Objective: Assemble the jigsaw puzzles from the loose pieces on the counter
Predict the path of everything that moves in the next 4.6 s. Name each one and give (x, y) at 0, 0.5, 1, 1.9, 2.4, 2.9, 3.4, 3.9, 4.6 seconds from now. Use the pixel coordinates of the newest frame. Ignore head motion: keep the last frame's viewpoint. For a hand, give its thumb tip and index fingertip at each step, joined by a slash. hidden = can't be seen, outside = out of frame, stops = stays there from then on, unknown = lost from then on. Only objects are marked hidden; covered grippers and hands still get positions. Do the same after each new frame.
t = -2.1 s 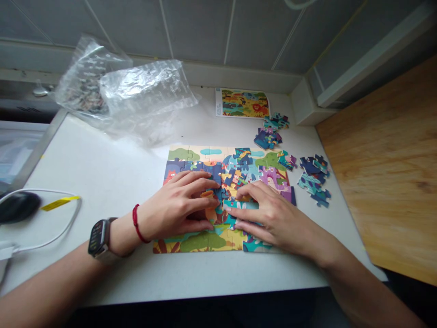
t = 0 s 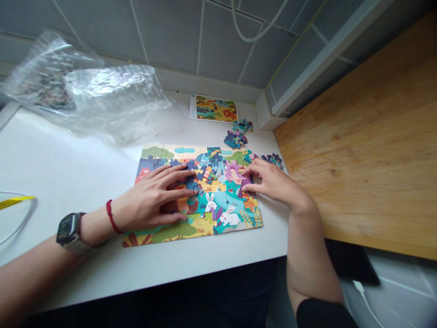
yellow and blue puzzle piece: (206, 176) (206, 176) (206, 176) (206, 176) (206, 176) (202, 177) (198, 180) stops
left hand: (184, 214)/(197, 195) (185, 216)/(196, 194) (180, 196)/(188, 191) (165, 177)/(171, 178) (167, 178)/(173, 179) (180, 194)/(185, 192) (168, 181)/(183, 182) (182, 206)/(196, 195) (149, 167)/(167, 165)
right hand: (241, 187)/(241, 177) (239, 176)/(244, 177) (288, 138)/(284, 135) (248, 161)/(251, 155) (217, 171)/(216, 164) (207, 182)/(207, 170) (205, 190)/(198, 184) (206, 189)/(197, 186) (227, 172)/(215, 169)

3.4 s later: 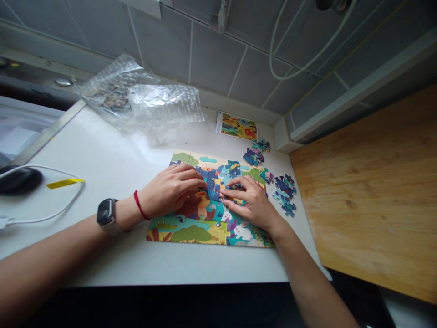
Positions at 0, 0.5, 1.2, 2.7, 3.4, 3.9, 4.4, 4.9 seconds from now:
left hand: (195, 186)/(207, 189) (203, 211)/(217, 203) (184, 172)/(199, 172) (208, 226)/(213, 213) (209, 222)/(213, 214) (207, 223)/(213, 214) (208, 220)/(212, 216) (209, 218)/(219, 191)
right hand: (224, 200)/(218, 193) (225, 199)/(217, 195) (249, 187)/(239, 182) (223, 199)/(225, 188) (227, 185)/(229, 187) (223, 174)/(221, 170) (221, 180)/(215, 174) (237, 173)/(232, 160)

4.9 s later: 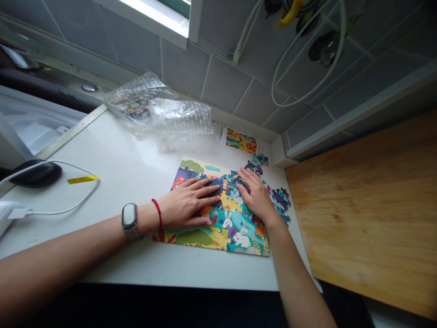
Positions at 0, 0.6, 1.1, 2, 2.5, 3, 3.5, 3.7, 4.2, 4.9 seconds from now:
blue and teal puzzle piece: (252, 167) (252, 167) (252, 167) (252, 167) (252, 167) (252, 167) (249, 169) (243, 156) (240, 157) (237, 158)
pink and purple puzzle piece: hidden hidden hidden (262, 172) (262, 172) (262, 172) (262, 172) (262, 172) (259, 168) (257, 180)
left hand: (212, 224)/(222, 199) (215, 224)/(221, 200) (212, 224)/(221, 201) (207, 210)/(214, 205) (210, 214)/(225, 217) (260, 203)/(258, 196) (248, 172)/(258, 164) (242, 163)/(248, 154) (249, 171)/(258, 165) (245, 182)/(240, 183)
right hand: (238, 184)/(234, 171) (240, 182)/(236, 176) (291, 170)/(284, 165) (266, 181)/(269, 182) (302, 168)/(292, 170) (287, 170)/(275, 174) (280, 172)/(273, 178) (279, 173)/(271, 178) (278, 173)/(270, 178) (258, 182)/(249, 183)

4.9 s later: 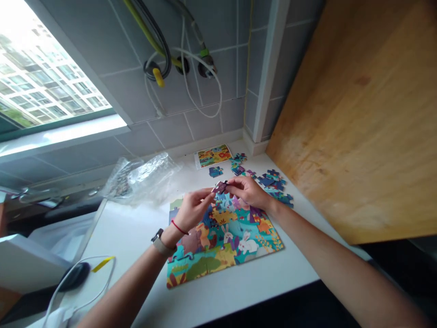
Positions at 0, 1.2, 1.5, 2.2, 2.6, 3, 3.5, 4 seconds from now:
pink and purple puzzle piece: (221, 187) (246, 194) stops
left hand: (216, 193)/(220, 194) (200, 219)/(206, 217) stops
right hand: (223, 188)/(223, 191) (244, 189)/(252, 186) (245, 195)/(246, 187) (244, 194)/(242, 187) (251, 162)/(256, 165) (246, 180)/(249, 170) (265, 154)/(268, 155) (269, 171)/(269, 166)

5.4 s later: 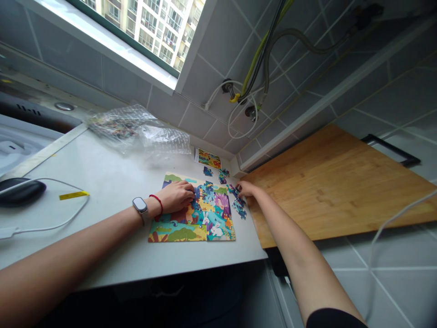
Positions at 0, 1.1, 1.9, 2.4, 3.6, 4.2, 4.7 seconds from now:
dark purple puzzle piece: (238, 189) (216, 196) (217, 196) (216, 197) (214, 203) (217, 206) (219, 208)
left hand: (192, 198)/(191, 201) (192, 198)/(191, 202) (192, 199)/(191, 201) (192, 199)/(192, 201) (198, 216)/(201, 202) (203, 212)/(205, 201) (203, 216)/(210, 198)
right hand: (235, 194)/(235, 188) (212, 202)/(207, 192) (215, 200)/(211, 194) (211, 200)/(211, 195) (212, 203)/(211, 195) (209, 202)/(203, 200) (219, 197)/(213, 192)

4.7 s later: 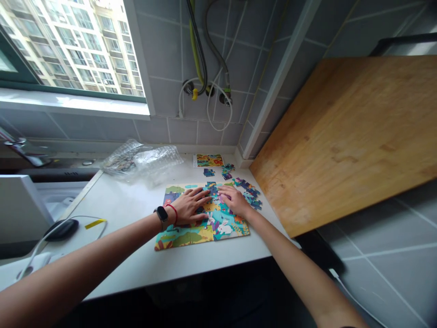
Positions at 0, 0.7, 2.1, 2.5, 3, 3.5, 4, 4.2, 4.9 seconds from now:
left hand: (207, 216)/(212, 198) (210, 211)/(212, 199) (211, 199)/(211, 185) (211, 198)/(210, 178) (199, 187)/(207, 179) (196, 181)/(202, 176) (196, 181)/(202, 180) (197, 182)/(202, 182) (206, 182)/(209, 177)
right hand: (222, 193)/(216, 191) (215, 187)/(210, 186) (216, 193)/(212, 189) (216, 193)/(212, 190) (231, 171)/(226, 170) (249, 164)/(247, 164) (226, 184)/(224, 176) (225, 184)/(223, 180) (233, 180)/(233, 175)

